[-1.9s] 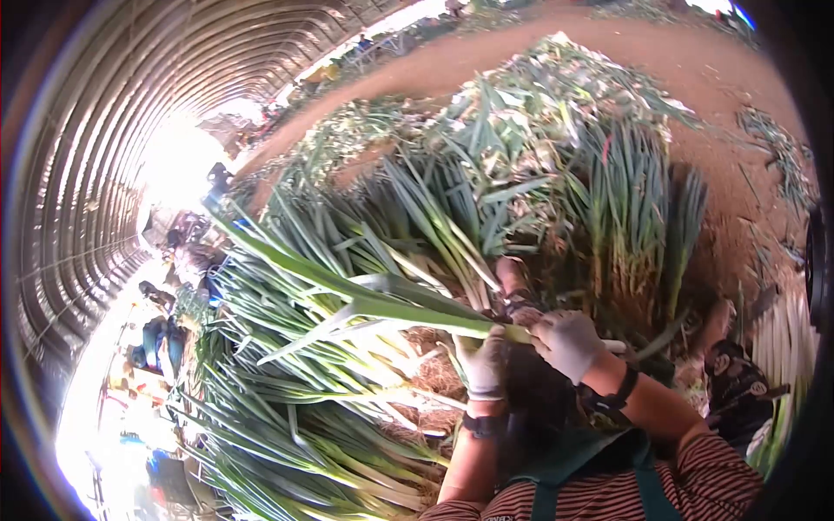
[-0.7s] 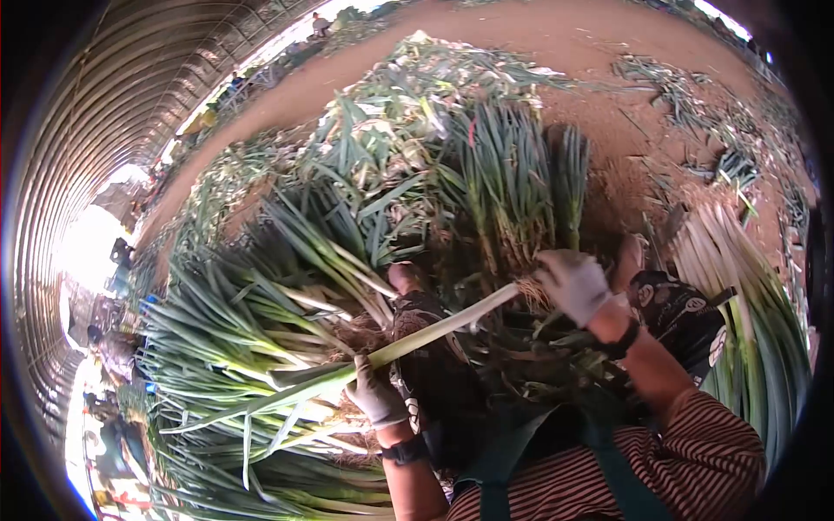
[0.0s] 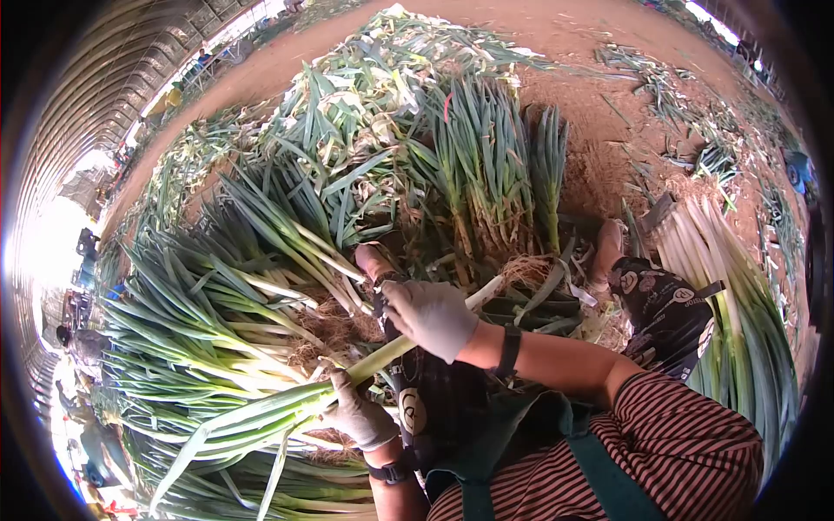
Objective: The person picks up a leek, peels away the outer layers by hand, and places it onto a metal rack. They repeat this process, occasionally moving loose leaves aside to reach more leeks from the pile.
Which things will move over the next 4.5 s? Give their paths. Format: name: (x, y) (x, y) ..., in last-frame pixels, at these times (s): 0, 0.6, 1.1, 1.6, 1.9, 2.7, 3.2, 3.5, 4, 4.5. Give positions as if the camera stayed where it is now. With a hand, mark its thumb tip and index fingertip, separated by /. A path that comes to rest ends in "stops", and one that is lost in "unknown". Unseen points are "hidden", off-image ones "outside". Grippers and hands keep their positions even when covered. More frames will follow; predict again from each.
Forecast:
long leek with curved white stalk: (341, 379) (349, 376) (347, 386) (327, 407) (332, 392) (347, 390) (343, 403) (336, 413) (311, 380) (309, 379)
left hand: (332, 370)/(328, 366) (340, 373)/(329, 371) (344, 378)/(336, 372) (338, 385)/(333, 380) (332, 383)/(335, 377) (338, 397)/(323, 387) (336, 408)/(324, 391) (337, 410)/(321, 399) (274, 373)/(289, 372) (303, 355)/(315, 354)
right hand: (394, 310)/(390, 291) (382, 307)/(376, 294) (414, 353)/(416, 345) (428, 314)/(430, 311) (504, 231)/(499, 243) (376, 343)/(367, 308) (353, 331)/(367, 321) (400, 355)/(381, 308) (486, 360)/(478, 342) (513, 387)/(508, 388)

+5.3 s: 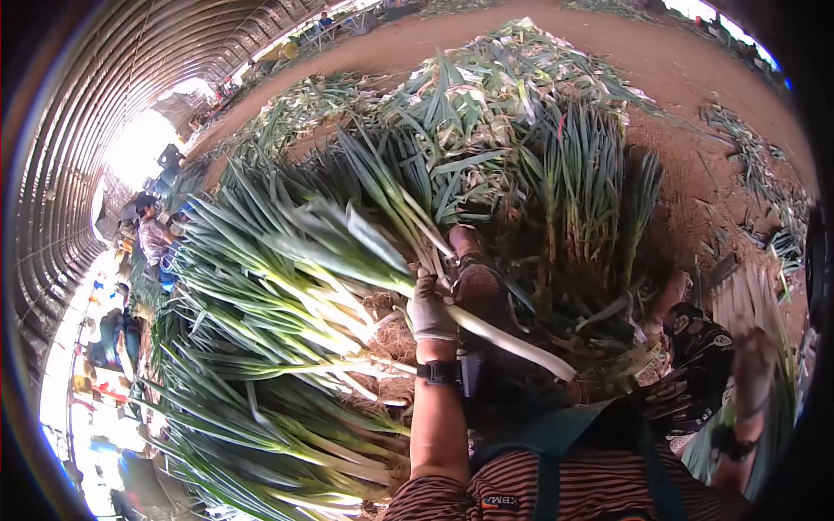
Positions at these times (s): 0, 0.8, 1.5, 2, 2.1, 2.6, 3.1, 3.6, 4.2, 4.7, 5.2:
long leek with curved white stalk: (414, 289) (265, 320) hidden hidden hidden hidden hidden hidden hidden hidden hidden
thick leek with broad leaves: (640, 215) (640, 215) (640, 215) (640, 215) (640, 215) (640, 215) (634, 218) (570, 192) (508, 239) (516, 254) (510, 241)
torn outer leek leaf: hidden hidden hidden hidden hidden hidden hidden hidden (528, 166) (596, 228) (669, 239)
left hand: (420, 269)/(433, 274) (289, 302)/(249, 311) (305, 288)/(290, 284) (432, 249)/(428, 244) (453, 245)/(450, 240) (515, 239)/(516, 239) (530, 246)/(530, 254) (559, 232)/(560, 240) (545, 277)/(545, 267) (569, 315)/(572, 311) (531, 261)/(540, 265)
right hand: (739, 345)/(735, 334) (590, 323)/(592, 323) (539, 324)/(542, 311) (619, 265)/(621, 270) (614, 258)/(616, 261) (595, 246)/(606, 243) (617, 259)/(626, 265) (575, 259)/(592, 247) (594, 341)/(594, 327) (593, 348)/(601, 333) (581, 335)/(597, 323)

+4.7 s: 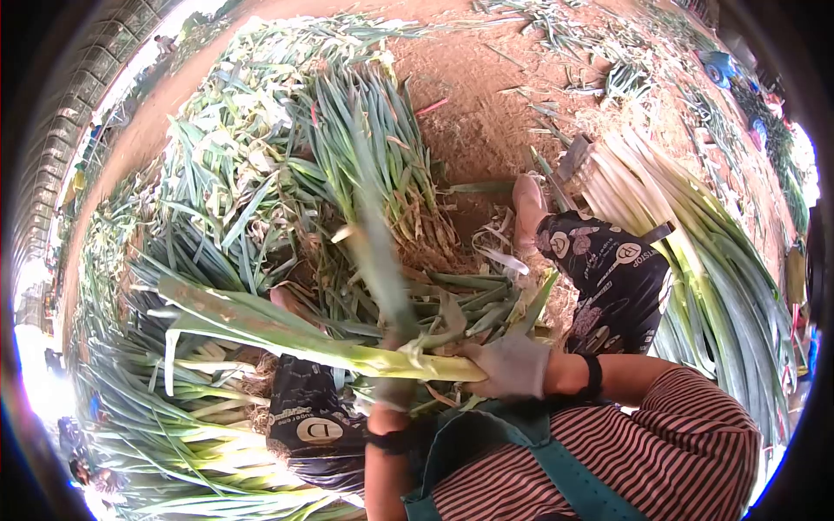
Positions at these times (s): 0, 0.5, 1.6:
thick leek with broad leaves: (313, 343) (298, 335) (292, 320)
torn outer leek leaf: (378, 254) (476, 282) (476, 282)
left hand: (419, 348)/(422, 336) (322, 367)/(340, 348) (287, 340)/(293, 329)
right hand: (465, 386)/(466, 358) (441, 386)/(452, 356) (445, 362)/(449, 336)

